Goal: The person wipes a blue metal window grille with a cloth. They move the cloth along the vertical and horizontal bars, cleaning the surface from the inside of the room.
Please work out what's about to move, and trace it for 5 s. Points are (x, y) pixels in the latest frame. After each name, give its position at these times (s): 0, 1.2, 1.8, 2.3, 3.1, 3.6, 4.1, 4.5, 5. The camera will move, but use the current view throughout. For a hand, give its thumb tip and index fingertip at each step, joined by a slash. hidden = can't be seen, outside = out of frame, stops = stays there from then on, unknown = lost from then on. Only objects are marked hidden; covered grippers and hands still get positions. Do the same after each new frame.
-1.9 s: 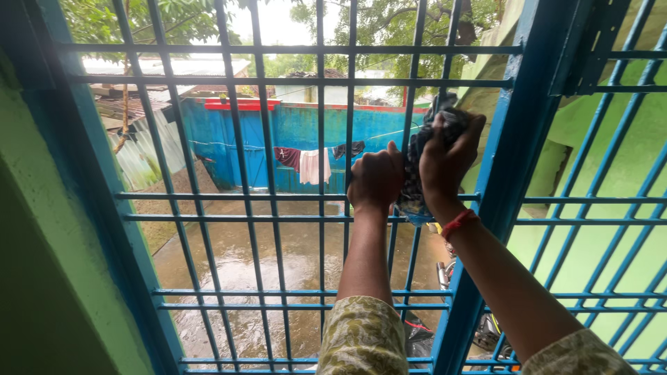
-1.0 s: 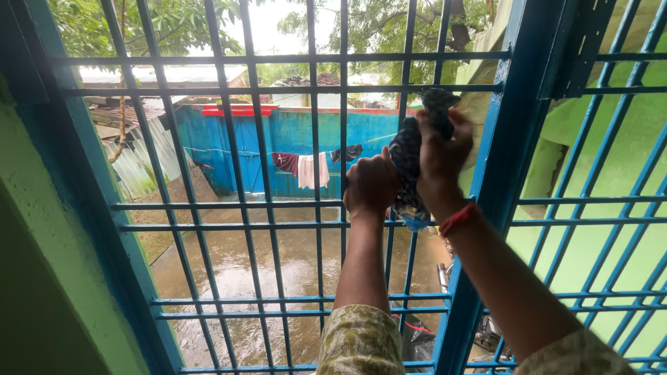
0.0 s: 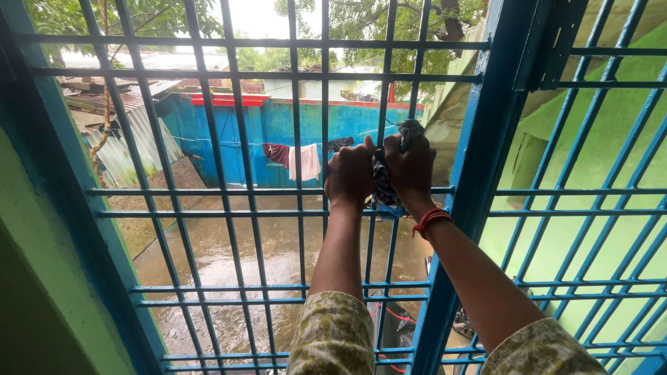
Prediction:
blue checkered cloth: (388, 172) (393, 201) (395, 205) (407, 199) (411, 230) (404, 239) (411, 247) (411, 251) (426, 259)
left hand: (370, 140)/(365, 162) (380, 155)/(358, 188) (379, 152)/(363, 178) (391, 174)/(360, 200) (400, 193)/(356, 194) stops
right hand: (394, 134)/(395, 141) (416, 210)/(425, 188) (406, 161)/(410, 161) (411, 153)/(410, 149) (428, 203)/(420, 177) (406, 227)/(407, 175) (396, 215)/(404, 190) (402, 212)/(408, 191) (424, 210)/(412, 201)

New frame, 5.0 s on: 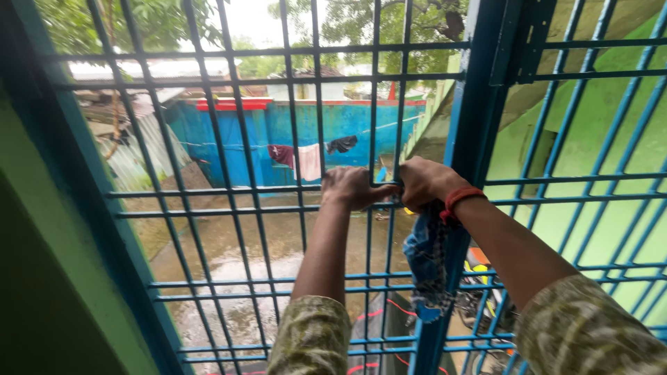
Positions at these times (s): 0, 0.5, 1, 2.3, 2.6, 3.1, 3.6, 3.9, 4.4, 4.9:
blue checkered cloth: (427, 255) (425, 262) (417, 264) (439, 252) (441, 253) (439, 255) (435, 255) (432, 252) (426, 243) (382, 244)
left hand: (399, 195)/(358, 197) (396, 195)/(355, 198) (395, 193)/(354, 197) (396, 197)/(355, 200) (394, 193)/(356, 201) (395, 204)/(357, 199) (397, 204)/(355, 201) (396, 202)/(355, 200) (397, 205)/(357, 202) (372, 198)/(356, 183)
right hand: (423, 208)/(412, 199) (402, 196)/(406, 181) (397, 195)/(406, 183) (411, 195)/(403, 197) (403, 195)/(399, 192) (404, 185)/(402, 187) (406, 191)/(400, 186) (401, 180)/(411, 171) (411, 174)/(398, 151) (380, 181)/(394, 153)

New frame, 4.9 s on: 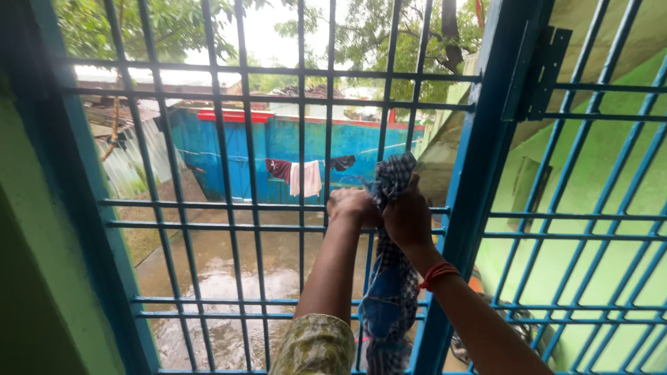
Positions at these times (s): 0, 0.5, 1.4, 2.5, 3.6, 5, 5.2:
blue checkered cloth: (389, 266) (404, 253) (408, 218) (405, 237) (417, 205) (410, 221) (410, 226)
left hand: (379, 217)/(363, 201) (393, 222)/(363, 211) (391, 222)/(355, 196) (363, 202)/(356, 197) (403, 228)/(363, 218) (396, 225)/(360, 216) (395, 226)/(364, 205)
right hand: (389, 200)/(405, 174) (399, 158)/(406, 145) (408, 158)/(416, 133) (393, 180)/(407, 174) (414, 114)/(419, 113) (399, 149)/(412, 142) (397, 154)/(415, 147)

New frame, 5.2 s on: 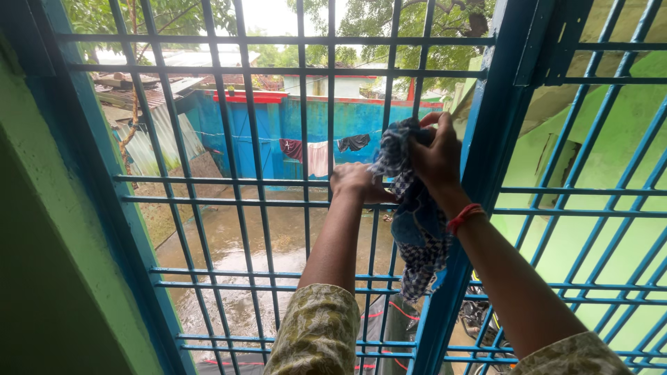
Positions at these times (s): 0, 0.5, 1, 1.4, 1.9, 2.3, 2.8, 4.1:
left hand: (401, 207)/(370, 185) (390, 204)/(368, 185) (402, 205)/(364, 197) (400, 209)/(366, 194) (400, 204)/(368, 187) (390, 198)/(365, 191) (385, 199)/(367, 194) (359, 184)/(372, 180)
right hand: (402, 130)/(421, 123) (396, 157)/(412, 146) (396, 142)/(392, 154) (392, 147)/(388, 153) (404, 123)/(397, 138) (397, 137)/(395, 143) (409, 109)/(416, 106) (397, 171)/(418, 187)

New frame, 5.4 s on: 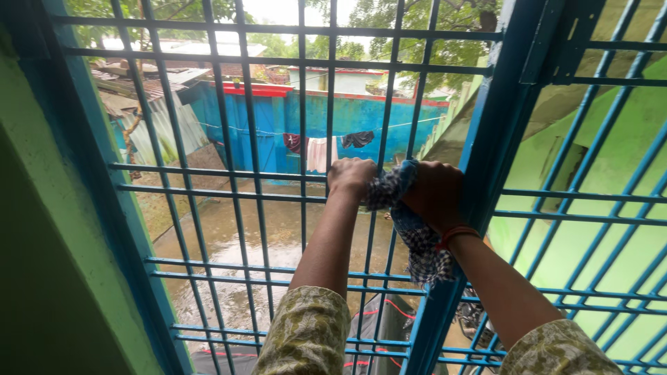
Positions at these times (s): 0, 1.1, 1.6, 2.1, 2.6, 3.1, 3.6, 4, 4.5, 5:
blue checkered cloth: (412, 221) (417, 227) (414, 230) (423, 225) (430, 210) (457, 191) (464, 159) (463, 188) (499, 157) (476, 171)
left hand: (363, 182)/(369, 182) (399, 198)/(358, 191) (396, 195)/(358, 188) (399, 193)/(356, 185) (401, 188)/(359, 135) (444, 175)/(469, 127) (482, 111)/(487, 85) (469, 146)/(473, 133) (496, 120)/(489, 92) (479, 173)/(464, 155)
right hand: (388, 175)/(416, 186) (418, 189)/(423, 167) (403, 183)/(419, 173) (429, 177)/(425, 165) (449, 169)/(440, 148) (478, 165)/(493, 133) (499, 101)/(504, 100) (485, 141)/(494, 127) (489, 124)/(498, 109) (488, 139)/(494, 124)

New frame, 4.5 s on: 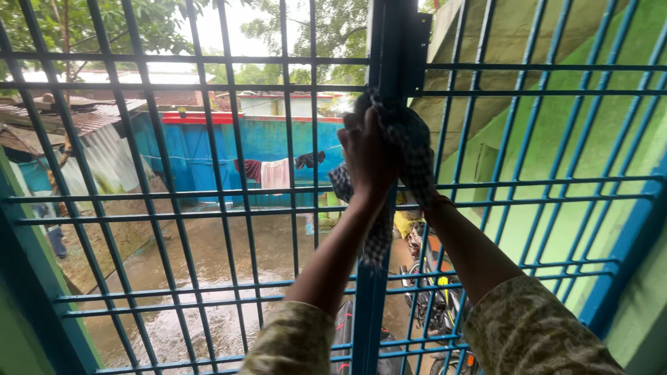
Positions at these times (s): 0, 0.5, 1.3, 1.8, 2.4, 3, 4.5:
blue checkered cloth: (394, 167) (380, 181) (377, 163) (374, 211) (374, 180) (380, 198) (379, 202)
left hand: (386, 135)/(377, 112) (383, 182)/(368, 167) (400, 153)/(370, 113) (382, 199)/(369, 181) (384, 117)/(363, 99) (391, 158)/(371, 145) (386, 169)/(370, 152)
right hand: (388, 139)/(395, 126) (391, 152)/(396, 139) (396, 154)/(398, 139) (381, 164)/(397, 162) (379, 156)/(399, 154) (382, 159)/(397, 157) (402, 145)/(407, 147)

